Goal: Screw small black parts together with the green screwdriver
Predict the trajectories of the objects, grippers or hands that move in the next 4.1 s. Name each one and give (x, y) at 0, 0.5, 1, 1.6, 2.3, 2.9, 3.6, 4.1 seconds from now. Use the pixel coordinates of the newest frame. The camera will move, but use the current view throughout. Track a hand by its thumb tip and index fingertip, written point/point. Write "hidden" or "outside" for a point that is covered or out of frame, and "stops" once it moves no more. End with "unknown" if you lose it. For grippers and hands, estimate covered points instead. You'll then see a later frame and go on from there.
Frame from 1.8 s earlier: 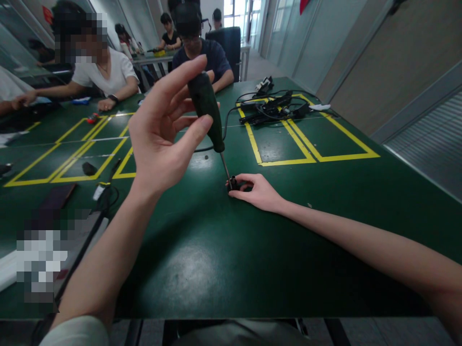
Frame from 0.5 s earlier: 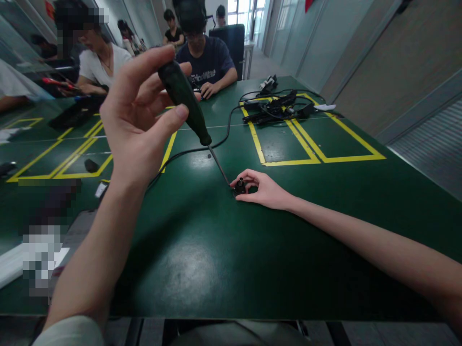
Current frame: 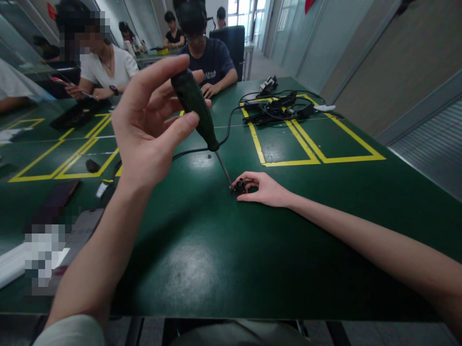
green-handled screwdriver: (203, 120) (209, 126) (214, 127) (221, 122) (217, 121) (212, 121) (210, 122) (209, 123)
left hand: (204, 140)/(187, 67) (213, 154)/(193, 73) (225, 133)/(208, 74) (224, 126)/(217, 67) (223, 129)/(207, 69) (218, 121)/(201, 72) (215, 121)/(206, 69) (218, 128)/(205, 64)

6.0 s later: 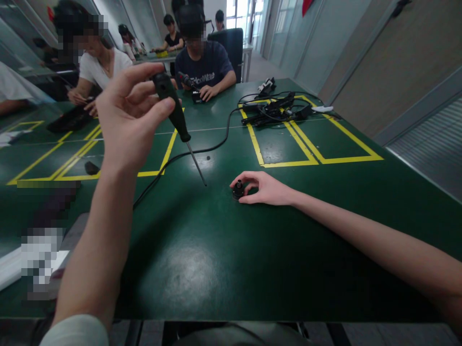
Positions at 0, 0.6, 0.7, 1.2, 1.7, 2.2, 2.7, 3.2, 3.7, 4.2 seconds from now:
green-handled screwdriver: (178, 119) (192, 132) (188, 136) (190, 159) (196, 170) (201, 171) stops
small black plastic part: (239, 189) (238, 189) (238, 189) (237, 188) (240, 177) (255, 177) (251, 187) stops
left hand: (180, 122)/(162, 69) (192, 121)/(180, 96) (187, 123)/(179, 104) (184, 146)/(184, 140) (185, 172)/(196, 165) (192, 172)/(201, 165) stops
right hand: (238, 203)/(232, 187) (237, 200)/(232, 189) (237, 200)/(231, 189) (236, 198)/(231, 189) (238, 190)/(234, 181) (255, 188)/(250, 178) (255, 183)/(247, 167) (233, 198)/(233, 190) (260, 198)/(245, 167) (247, 209)/(234, 173)

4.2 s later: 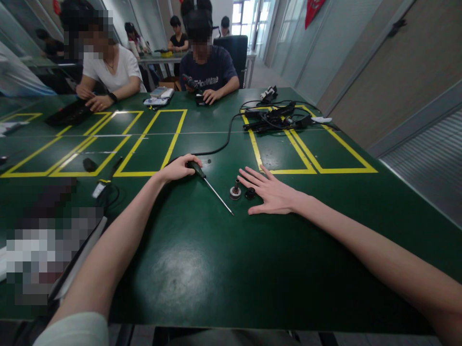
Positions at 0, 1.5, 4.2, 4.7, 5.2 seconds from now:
green-handled screwdriver: (201, 173) (201, 173) (230, 192) (229, 192) (222, 191)
small black plastic part: (250, 193) (298, 157) hidden hidden (306, 159)
round metal base with black stem: (235, 190) (290, 161) hidden hidden (298, 165)
left hand: (193, 174)/(201, 168) (193, 173)/(201, 168) (219, 191)/(229, 186) (219, 191)/(229, 186) (212, 193)/(219, 185)
right hand: (245, 215)/(234, 178) (278, 163)/(284, 165) unknown

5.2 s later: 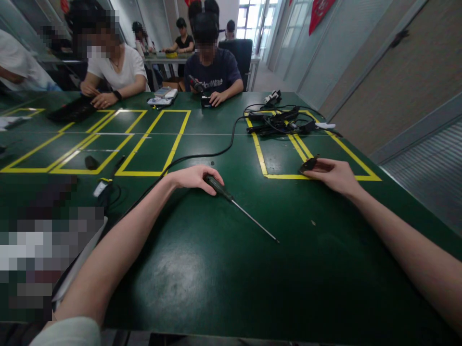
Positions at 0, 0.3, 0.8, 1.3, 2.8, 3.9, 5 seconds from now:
green-handled screwdriver: (225, 194) (204, 166) (210, 155) (201, 145) (206, 141) (224, 144) (237, 142)
small black plastic part: (310, 164) (263, 186) (243, 201) (244, 200) (242, 205) stops
left hand: (215, 196)/(222, 188) (199, 162)/(202, 158) (213, 135)/(217, 136) (210, 162)/(212, 156) (225, 163)/(220, 158) (240, 177)/(243, 146) (248, 185)/(229, 177)
right hand: (300, 174)/(302, 163) (261, 196)/(255, 182) (241, 212)/(232, 195) (238, 212)/(238, 199) (238, 217)/(239, 209) stops

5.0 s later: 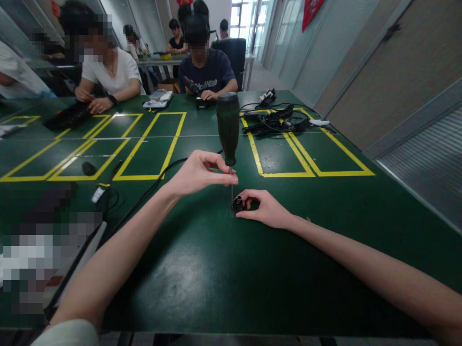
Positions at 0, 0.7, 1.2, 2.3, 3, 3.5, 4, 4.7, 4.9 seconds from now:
green-handled screwdriver: (230, 144) (226, 144) (227, 145) (222, 139) (224, 142) (219, 142) stops
left hand: (242, 186)/(223, 179) (242, 188)/(231, 177) (238, 187)/(234, 183) (229, 151)/(216, 81) (237, 162)/(228, 84) (233, 154)/(221, 81) (234, 151)/(223, 93) (226, 141)/(219, 78) (228, 141)/(219, 90)

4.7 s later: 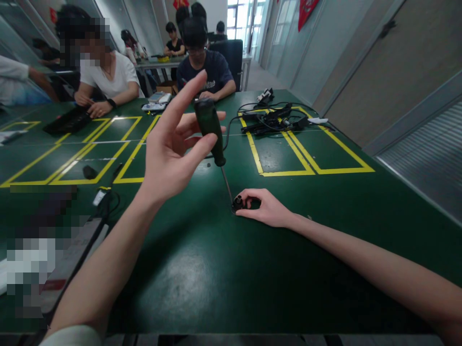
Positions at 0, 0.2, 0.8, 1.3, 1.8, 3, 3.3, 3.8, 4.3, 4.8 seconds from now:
green-handled screwdriver: (214, 142) (215, 142) (218, 142) (216, 144) (213, 143) (202, 141) (198, 143) (195, 144) stops
left hand: (225, 140)/(216, 79) (227, 140)/(217, 90) (229, 143)/(219, 78) (226, 139)/(221, 83) (230, 142)/(215, 89) (216, 141)/(197, 103) (210, 140)/(191, 108) (204, 139)/(187, 114) (202, 136)/(184, 113) (198, 142)/(183, 119)

